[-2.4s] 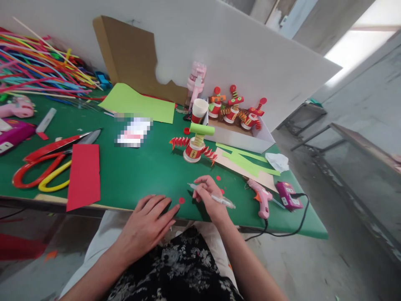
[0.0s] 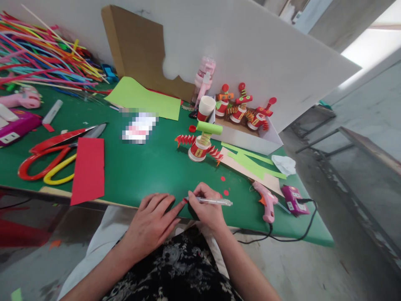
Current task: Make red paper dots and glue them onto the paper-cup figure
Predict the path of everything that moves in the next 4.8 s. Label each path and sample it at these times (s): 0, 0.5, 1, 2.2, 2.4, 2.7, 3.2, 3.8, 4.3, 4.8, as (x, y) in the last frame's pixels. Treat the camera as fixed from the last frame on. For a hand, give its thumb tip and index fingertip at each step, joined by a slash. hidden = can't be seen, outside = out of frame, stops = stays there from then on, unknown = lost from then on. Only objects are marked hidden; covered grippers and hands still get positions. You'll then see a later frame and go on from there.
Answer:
left hand: (177, 216)/(185, 202) (177, 216)/(184, 202) (177, 216)/(184, 202) (178, 216)/(184, 203) (176, 216)/(184, 202) (173, 219)/(182, 206) (179, 218)/(182, 204) (179, 225)/(185, 211) (177, 226)/(182, 211) (181, 224)/(183, 208)

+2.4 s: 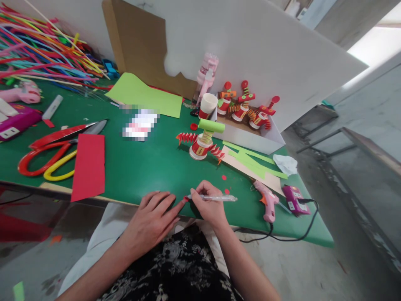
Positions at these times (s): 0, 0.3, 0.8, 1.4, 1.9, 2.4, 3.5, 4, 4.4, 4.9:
left hand: (177, 214)/(185, 201) (174, 217)/(183, 204) (180, 216)/(183, 203) (179, 223)/(186, 209) (178, 224)/(183, 209) (182, 222)/(183, 206) stops
right hand: (192, 189)/(198, 198) (194, 188)/(199, 197) (188, 190)/(193, 197) (196, 187)/(199, 195) (190, 187)/(194, 195) (188, 191)/(192, 199) (186, 193)/(191, 201) stops

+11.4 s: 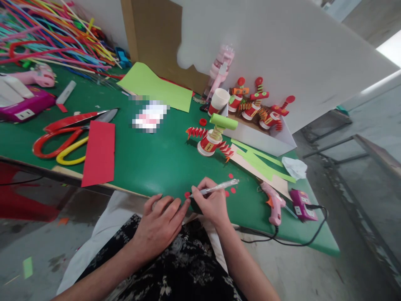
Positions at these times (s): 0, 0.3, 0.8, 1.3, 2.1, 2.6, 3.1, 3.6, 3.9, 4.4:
clear white pen: (215, 188) (212, 189) (228, 200) (284, 211) (260, 201) (261, 204) (249, 205) stops
red paper dot: (227, 194) (227, 194) (227, 194) (227, 194) (227, 197) (220, 199) stops
left hand: (183, 215)/(189, 202) (182, 214)/(189, 201) (181, 207)/(188, 200) (201, 191)/(200, 194) (224, 208)/(227, 199) (218, 212)/(221, 201) stops
right hand: (193, 186)/(199, 196) (190, 188)/(195, 197) (209, 184)/(207, 183) (262, 189)/(259, 190) (244, 188)/(245, 196) (241, 193)/(243, 203) (230, 194)/(232, 203) stops

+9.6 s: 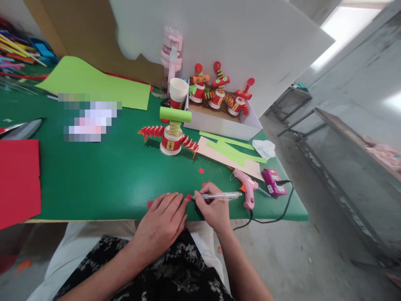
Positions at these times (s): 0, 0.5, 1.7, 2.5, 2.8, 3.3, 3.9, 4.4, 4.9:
clear white pen: (217, 196) (216, 196) (229, 195) (225, 195) (224, 195) (223, 195) (218, 202) (221, 201) (221, 205)
left hand: (185, 212)/(189, 200) (185, 212)/(188, 200) (186, 213)/(190, 201) (184, 235)/(192, 224) (184, 226)/(190, 216) (183, 213)/(188, 204) (183, 213)/(187, 201) (179, 225)/(187, 215) (127, 209)/(143, 203)
right hand: (197, 191)/(201, 201) (195, 191)/(199, 201) (210, 182)/(213, 193) (206, 184)/(210, 194) (205, 185)/(207, 194) (203, 186)/(206, 192) (198, 192)/(203, 198) (201, 188)/(203, 194) (203, 187)/(194, 192)

